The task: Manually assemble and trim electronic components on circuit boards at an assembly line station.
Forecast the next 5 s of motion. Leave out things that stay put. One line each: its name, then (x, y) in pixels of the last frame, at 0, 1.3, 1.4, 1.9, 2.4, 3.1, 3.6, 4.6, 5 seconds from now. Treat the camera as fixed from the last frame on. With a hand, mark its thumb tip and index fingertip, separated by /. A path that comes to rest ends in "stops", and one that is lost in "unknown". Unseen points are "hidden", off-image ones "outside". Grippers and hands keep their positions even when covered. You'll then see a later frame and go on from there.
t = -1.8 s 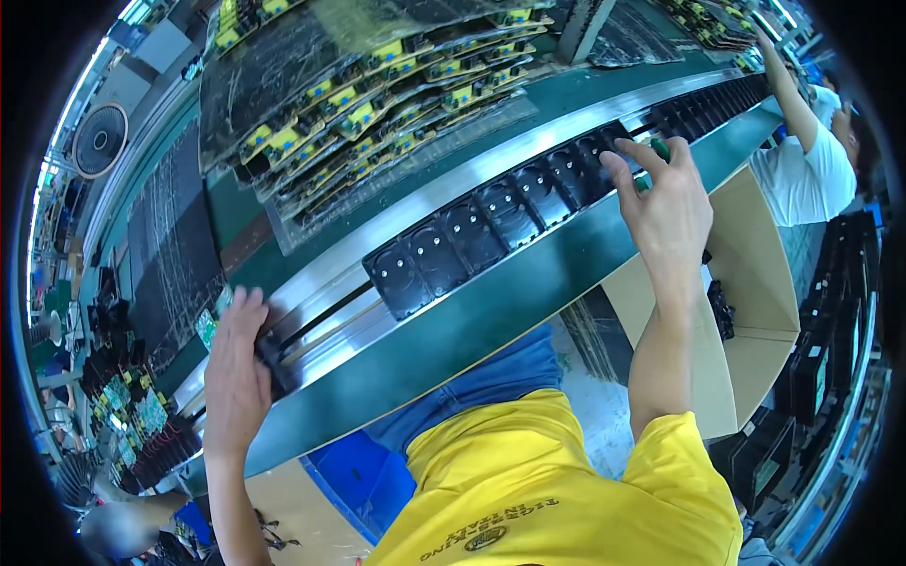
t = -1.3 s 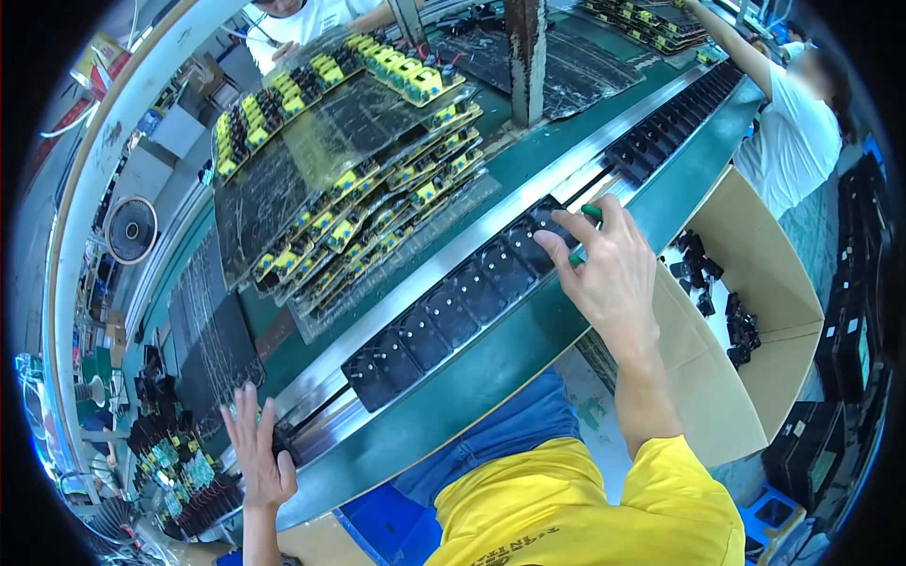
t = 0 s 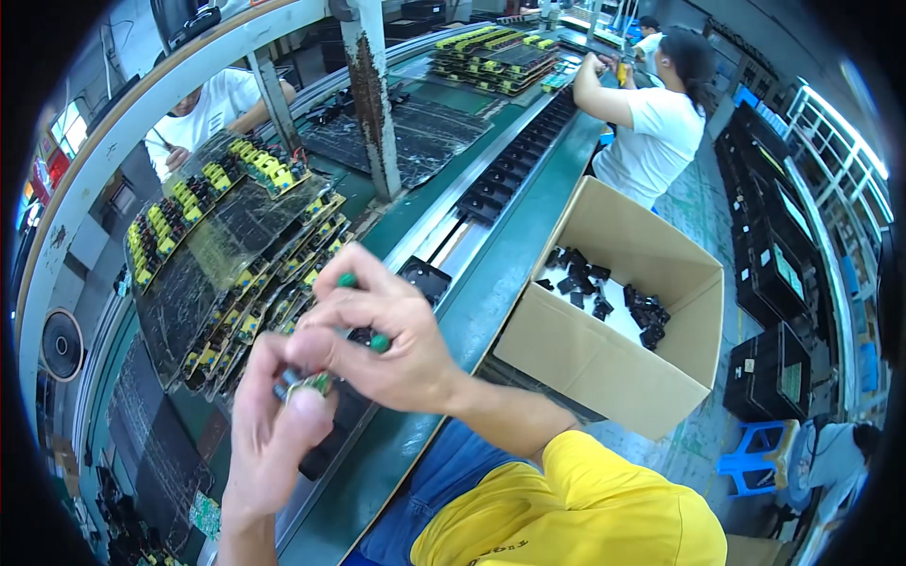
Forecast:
green-handled cutters: (361, 314) (355, 445) (355, 444) (357, 443) (358, 444) (286, 406) (270, 420) (353, 440) (352, 453)
green circuit board with wires: (304, 385) (260, 464) (259, 464) (261, 462) (262, 462) (275, 468) (269, 465) (278, 465) (282, 462)
black plastic housing: (323, 450) (307, 452) (307, 451) (308, 451) (309, 452) (300, 458) (300, 458) (307, 448) (303, 450)
left hand: (317, 398)/(312, 361) (278, 457)/(274, 450) (277, 457)/(273, 448) (280, 455)/(272, 436) (279, 455)/(271, 435) (280, 464)/(280, 450) (283, 466)/(288, 460) (292, 455)/(288, 448) (291, 446)/(290, 444)
right hand: (297, 344)/(292, 337) (340, 457)/(326, 447) (341, 457)/(327, 448) (341, 457)/(329, 447) (342, 457)/(330, 447) (251, 376)/(236, 382) (251, 356)/(231, 391) (341, 455)/(325, 446) unknown

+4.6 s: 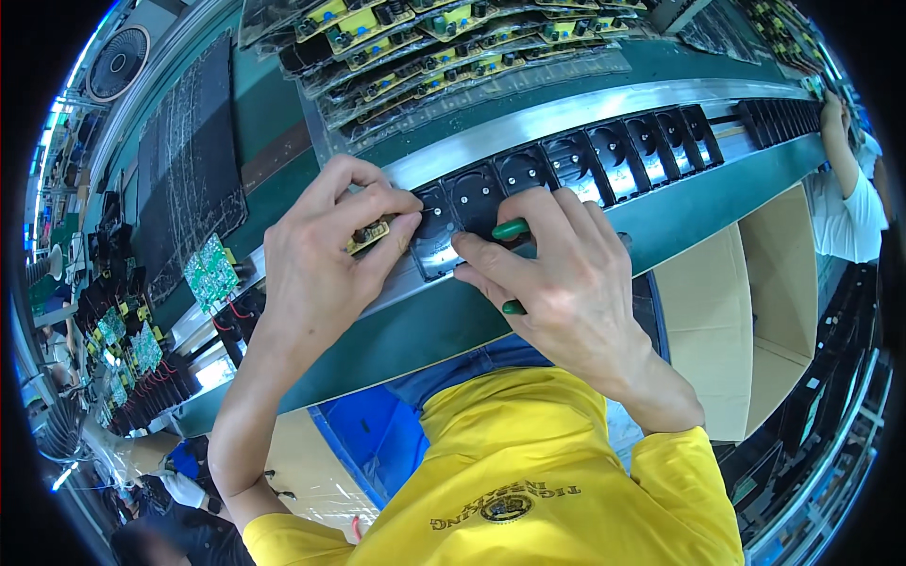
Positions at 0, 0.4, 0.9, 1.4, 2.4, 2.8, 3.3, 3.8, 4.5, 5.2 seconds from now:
green-handled cutters: (512, 255) (519, 278) (530, 318) (454, 150) (492, 267) (734, 154) (710, 163) (760, 145) (673, 228) (587, 248)
green circuit board with wires: (368, 235) (383, 232) (402, 233) hidden hidden (222, 239) hidden hidden (214, 276) (214, 276)
green circuit board with wires: hidden hidden hidden hidden hidden hidden outside outside (560, 327) (353, 254)
black plastic housing: (435, 231) (437, 233) (441, 237) (441, 237) (441, 237) (296, 301) hidden hidden hidden (233, 332)
black plastic housing: (477, 200) (477, 200) (477, 200) (477, 200) (477, 200) (477, 200) (435, 235) (443, 232) stops
row of black plastic housings: (620, 157) (620, 157) (620, 157) (620, 157) (620, 157) (624, 158) (595, 169) (601, 160) stops
left hand: (399, 229)/(399, 217) (408, 215)/(408, 213) (413, 219)/(411, 221) (417, 223)/(415, 221) (419, 172)/(437, 121) (269, 304)/(275, 257) outside outside (566, 311)/(568, 258) (407, 258)/(402, 250)

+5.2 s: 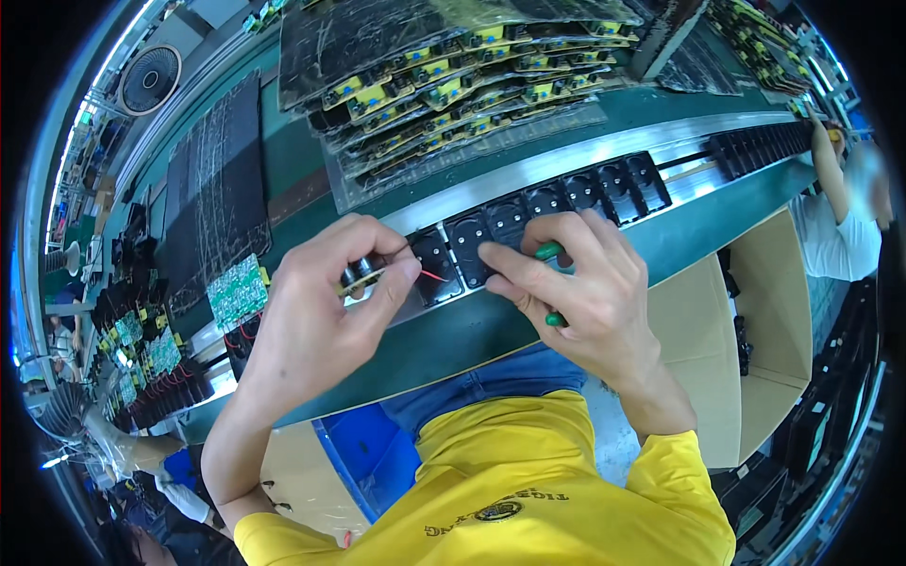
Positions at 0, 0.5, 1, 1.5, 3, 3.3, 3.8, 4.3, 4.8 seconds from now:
green-handled cutters: (552, 277) (493, 292) (494, 293) (522, 254) (501, 281) (500, 282) (500, 281) (497, 278) (477, 236)
green circuit board with wires: (362, 276) (364, 255) (372, 253) (370, 270) (398, 269) stops
left hand: (404, 282)/(400, 276) (393, 255)/(385, 256) (392, 252)/(383, 251) (399, 263)/(403, 259) (415, 255)/(413, 254) (418, 249)/(416, 250) (413, 247)/(414, 246) (424, 251)/(423, 247) (420, 260)/(419, 252)
right hand: (490, 287)/(488, 260) (465, 293)/(460, 273) (466, 294)/(461, 275) (458, 253)/(440, 216) (480, 287)/(467, 269) (480, 288)/(465, 271) (479, 288)/(466, 271) (465, 297)/(451, 259) (437, 136)/(402, 158)

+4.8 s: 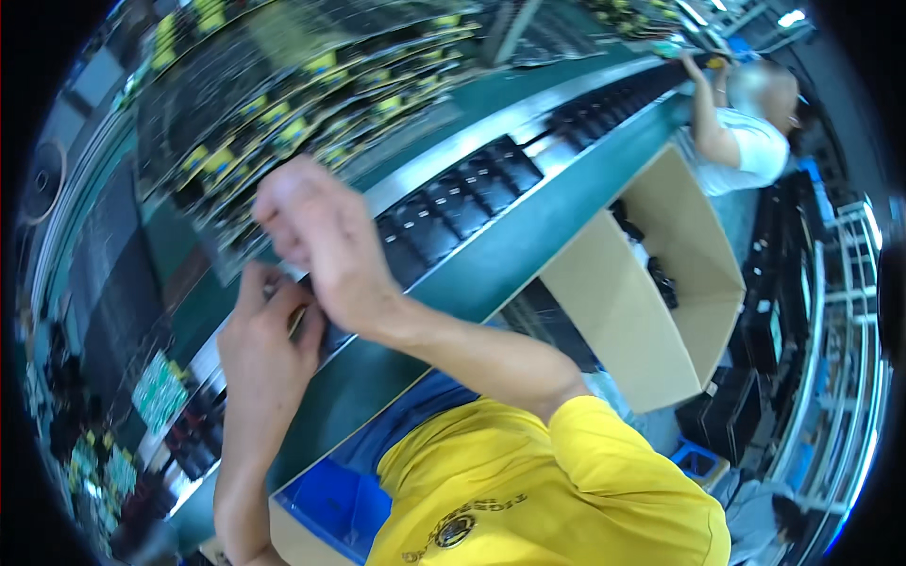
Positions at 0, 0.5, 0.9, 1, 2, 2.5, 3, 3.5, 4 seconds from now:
green-handled cutters: (353, 274) (314, 232) (362, 316) (362, 315) (451, 273) (548, 211) (571, 108) (515, 216) (437, 281)
green circuit board with wires: (296, 321) (296, 315) (277, 295) (277, 249) hidden hidden (166, 378) stops
green circuit board with wires: hidden hidden hidden hidden outside outside (484, 90) (321, 312) (292, 296)
left hand: (313, 310)/(310, 303) (304, 317)/(295, 299) (288, 311)/(290, 271) (279, 283)/(287, 239) (353, 8)/outside outside (463, 135)/(496, 16) (398, 266)/(387, 267) (326, 288)/(318, 285)
right hand: (287, 187)/(262, 218) (251, 238)/(239, 242) (363, 331)/(346, 316) (368, 333)/(348, 321) (397, 296)/(388, 264) (489, 226)/(487, 193) (479, 119)/(479, 67) (409, 269)/(415, 247) (400, 301)/(393, 284)

